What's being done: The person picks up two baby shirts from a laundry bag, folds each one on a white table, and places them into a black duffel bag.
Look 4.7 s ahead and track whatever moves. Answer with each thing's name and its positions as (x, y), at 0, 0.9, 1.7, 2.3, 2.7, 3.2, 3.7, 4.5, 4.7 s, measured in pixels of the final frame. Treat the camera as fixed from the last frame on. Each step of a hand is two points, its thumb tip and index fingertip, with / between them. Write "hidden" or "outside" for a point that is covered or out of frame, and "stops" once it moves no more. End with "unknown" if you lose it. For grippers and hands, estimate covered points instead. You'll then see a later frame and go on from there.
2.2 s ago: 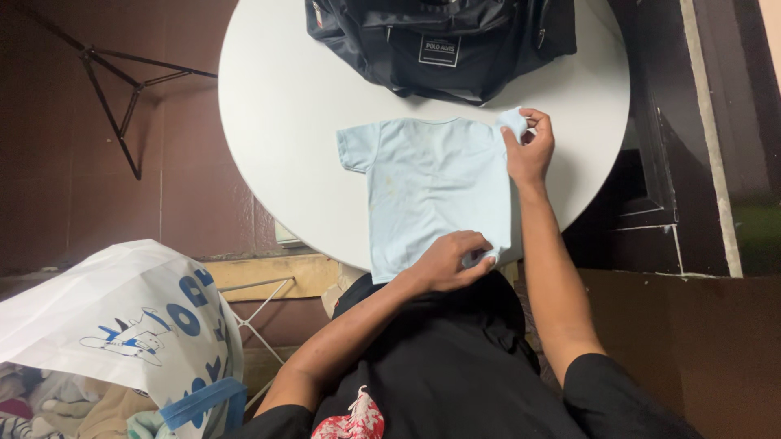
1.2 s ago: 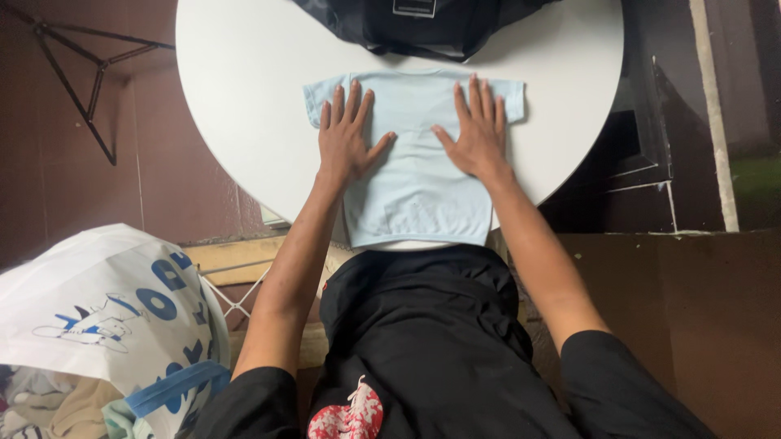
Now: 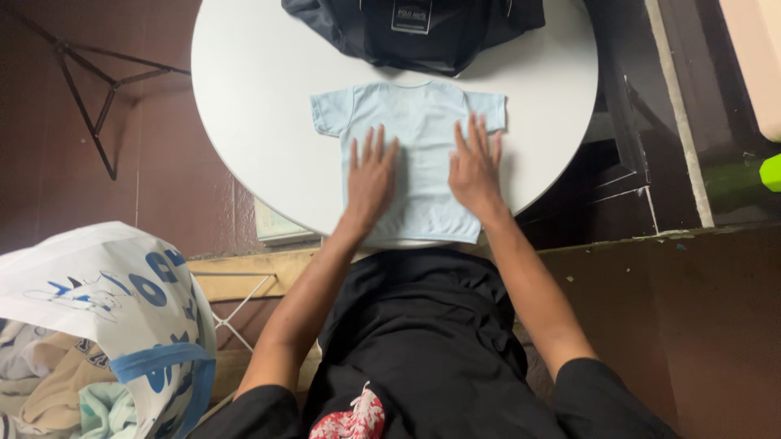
light blue baby shirt: (410, 161) (406, 155) (387, 154) (387, 156) (396, 159) (395, 163) (403, 154) stops
left hand: (393, 163)/(393, 137) (460, 244)/(468, 217) (425, 237)/(423, 220) (410, 254)/(407, 233) (362, 230)/(353, 213) (361, 232)/(348, 212) (390, 236)/(384, 214) (399, 250)/(404, 214) (376, 247)/(385, 224)
right hand: (450, 155)/(460, 122) (471, 128)/(482, 125) (422, 101)/(418, 93) (390, 133)/(387, 98) (348, 141)/(355, 104) (348, 118)/(352, 110) (417, 108)/(430, 81) (384, 109)/(382, 76) (400, 147)/(390, 129)

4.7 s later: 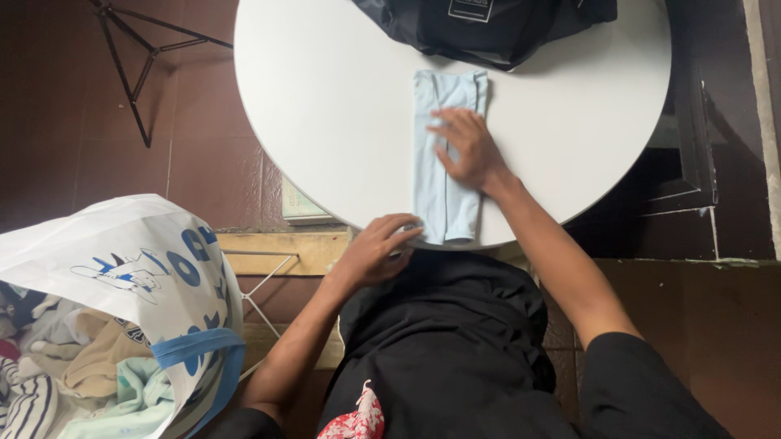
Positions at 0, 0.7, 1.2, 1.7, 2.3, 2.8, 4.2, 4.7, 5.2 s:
light blue baby shirt: (447, 159) (448, 156) (448, 158) (447, 160) (443, 166) (447, 181) (443, 166) stops
left hand: (409, 253)/(420, 231) (411, 244)/(405, 222) (409, 243)/(406, 230) (406, 246)/(390, 256) (409, 253)/(427, 230) (420, 225)/(426, 203) (420, 162)/(407, 120) (438, 189)/(441, 146) (445, 190)/(434, 143)
right hand: (439, 150)/(430, 130) (426, 251)/(419, 211) (422, 250)/(423, 189) (437, 217)/(427, 190) (464, 255)/(452, 225) (489, 212)/(475, 219) (445, 126)/(455, 128) (442, 130)/(443, 128) (443, 171)/(436, 143)

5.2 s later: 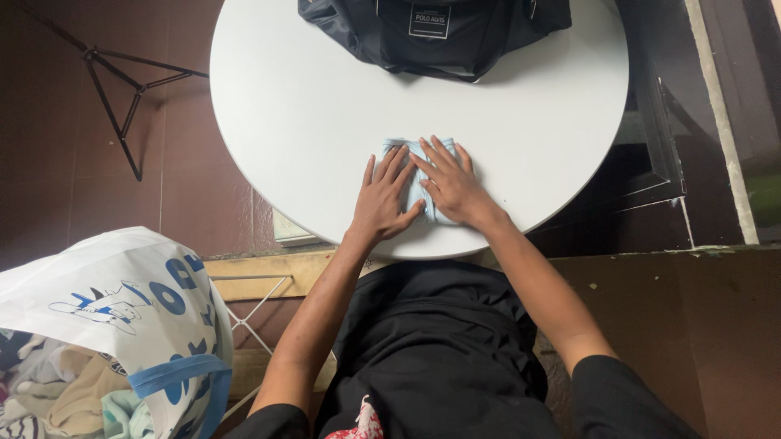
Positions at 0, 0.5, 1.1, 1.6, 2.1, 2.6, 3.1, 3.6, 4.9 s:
light blue baby shirt: (419, 180) (422, 165) (480, 153) (406, 203) (393, 205) (387, 197) (380, 92) outside outside
left hand: (424, 201)/(411, 155) (431, 201)/(435, 172) (447, 171)/(451, 131) (394, 174)/(384, 145) (396, 210)/(369, 174) (387, 217)/(357, 196) (384, 161)/(376, 133) outside (426, 10)/outside
right hand: (422, 182)/(413, 155) (457, 188)/(476, 155) (485, 177)/(485, 148) (401, 255)/(384, 221) (406, 223)/(408, 181) (414, 216)/(425, 193) (419, 158)/(417, 146) outside (442, 48)/(437, 17)

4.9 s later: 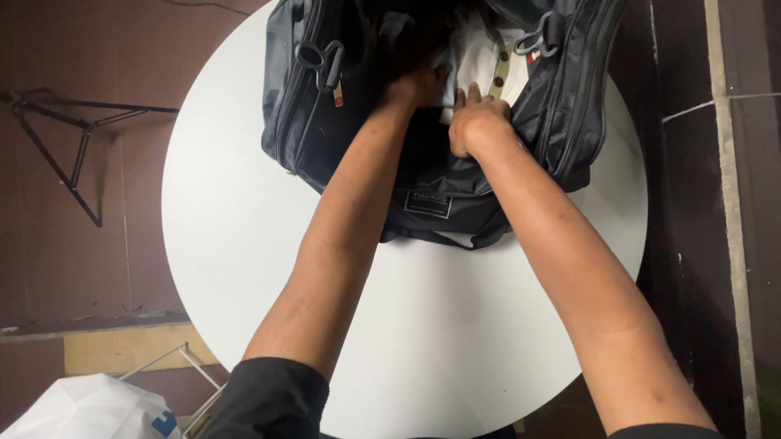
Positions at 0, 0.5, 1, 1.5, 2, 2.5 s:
light blue baby shirt: (447, 80) (451, 65) (443, 48) stops
black duffel bag: (439, 110) (439, 110) (460, 85) (452, 82) (462, 91) (461, 103)
left hand: (448, 69)/(445, 34) (447, 81)/(445, 46) (434, 138)/(397, 150) (409, 235)/(380, 190) (430, 146)/(426, 132) (444, 167)/(446, 145)
right hand: (466, 143)/(462, 88) (465, 155)/(467, 117) (453, 157)/(474, 145) (455, 224)/(477, 180) (450, 181)/(452, 117) (458, 156)/(446, 127)

